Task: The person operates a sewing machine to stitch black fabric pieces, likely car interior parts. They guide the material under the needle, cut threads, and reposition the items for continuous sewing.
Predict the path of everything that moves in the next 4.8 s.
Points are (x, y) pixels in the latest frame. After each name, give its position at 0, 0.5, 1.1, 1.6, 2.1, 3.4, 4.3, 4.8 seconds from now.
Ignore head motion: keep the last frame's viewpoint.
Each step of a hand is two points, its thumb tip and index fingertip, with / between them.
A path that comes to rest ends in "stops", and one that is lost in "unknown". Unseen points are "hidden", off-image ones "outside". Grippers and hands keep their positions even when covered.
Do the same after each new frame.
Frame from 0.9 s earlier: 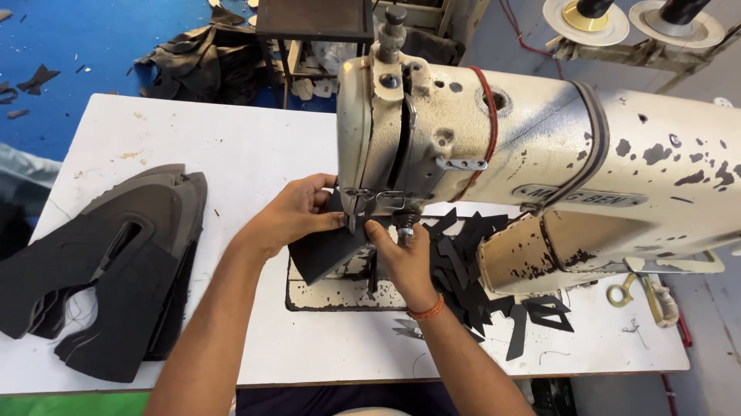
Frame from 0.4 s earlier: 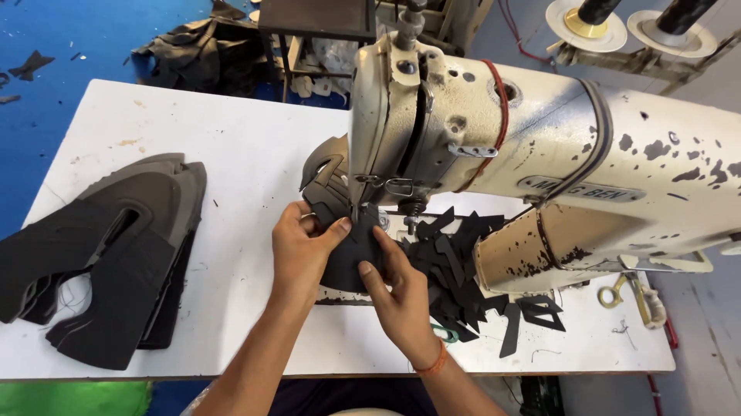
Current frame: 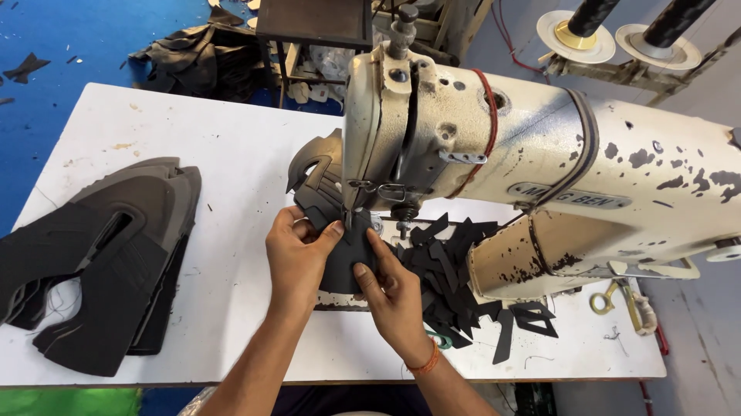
black fabric panel with gray edging: (333, 215) (338, 207) (333, 204) (329, 277) (334, 281) (326, 277) stops
left hand: (337, 220)/(320, 211) (343, 205)/(327, 196) (338, 213)/(325, 206) (339, 243)/(325, 223) (332, 279)/(315, 243) (314, 272)/(307, 246) (341, 233)/(335, 232) (340, 237)/(338, 236)
right hand: (357, 268)/(369, 230) (361, 248)/(373, 216) (365, 253)/(371, 223) (375, 254)/(373, 231) (377, 261)/(374, 236) (377, 263)/(381, 245) (353, 283)/(355, 258) (360, 281)/(358, 257)

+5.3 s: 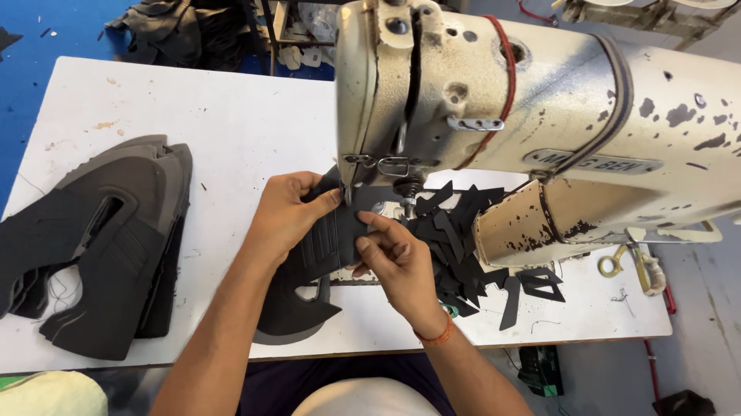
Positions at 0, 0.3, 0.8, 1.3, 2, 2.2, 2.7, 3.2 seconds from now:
black fabric panel with gray edging: (321, 246) (321, 247) (320, 241) (308, 220) (296, 195) (294, 192) (310, 141) (312, 135)
left hand: (339, 194)/(337, 195) (336, 204)/(321, 200) (334, 186)/(324, 182) (336, 167)/(331, 155) (364, 236)/(359, 234) (342, 205)/(346, 218) (339, 179)/(350, 201) (340, 178)/(353, 191)
right hand: (363, 242)/(360, 216) (363, 238)/(361, 211) (367, 222)/(364, 203) (368, 208)/(365, 198) (362, 213)/(364, 198) (367, 226)/(371, 209) (399, 221)/(374, 194) (401, 221)/(375, 194)

